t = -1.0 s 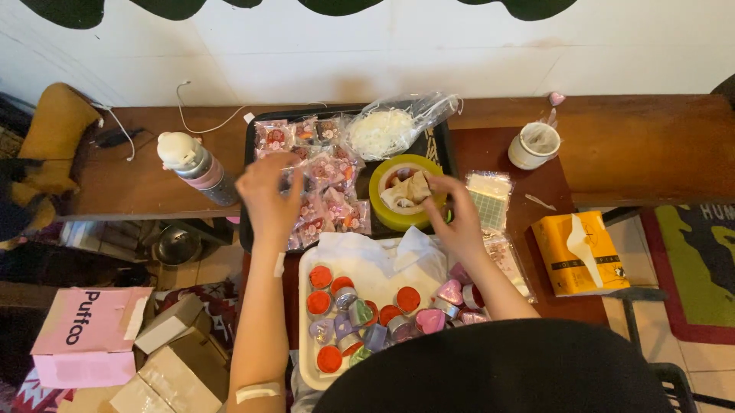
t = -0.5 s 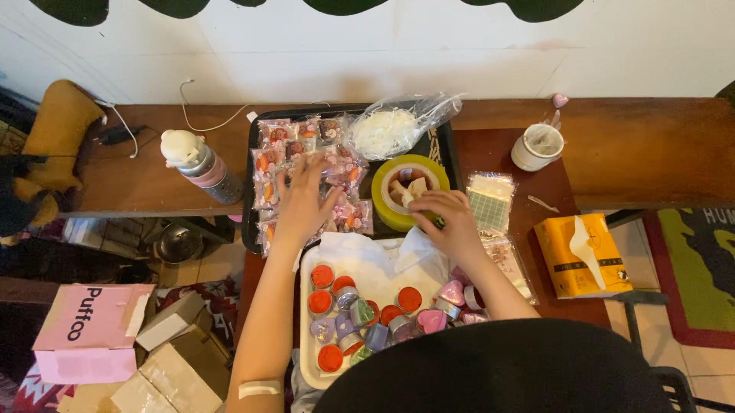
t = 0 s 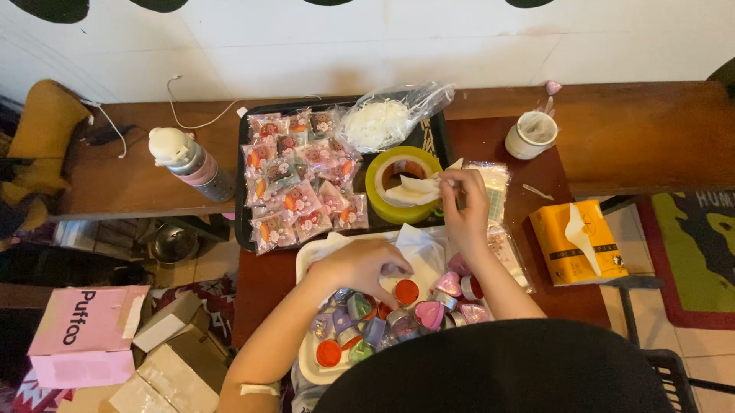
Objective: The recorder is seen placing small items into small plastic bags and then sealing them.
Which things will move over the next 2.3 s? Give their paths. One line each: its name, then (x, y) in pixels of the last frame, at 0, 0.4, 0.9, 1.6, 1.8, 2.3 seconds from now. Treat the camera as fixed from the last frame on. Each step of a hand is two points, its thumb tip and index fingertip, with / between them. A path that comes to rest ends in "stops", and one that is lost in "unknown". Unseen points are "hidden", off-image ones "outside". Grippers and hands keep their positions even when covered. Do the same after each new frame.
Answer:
crumpled white tissue: (415, 190) (414, 189) (412, 199) (410, 212) (412, 216) (407, 220)
round red tealight candle in metal cup: (407, 291) (401, 287) (402, 272) (400, 222) (397, 220) (390, 224)
left hand: (393, 310)/(407, 274) (396, 306)/(410, 278) (396, 290)/(414, 263) (400, 242)/(401, 204) (398, 238)/(397, 200) (392, 237)/(395, 206)
right hand: (444, 184)/(445, 176) (443, 183)/(441, 174) (437, 189)/(434, 183) (414, 233)/(403, 212) (406, 228)/(397, 203) (403, 230)/(397, 217)

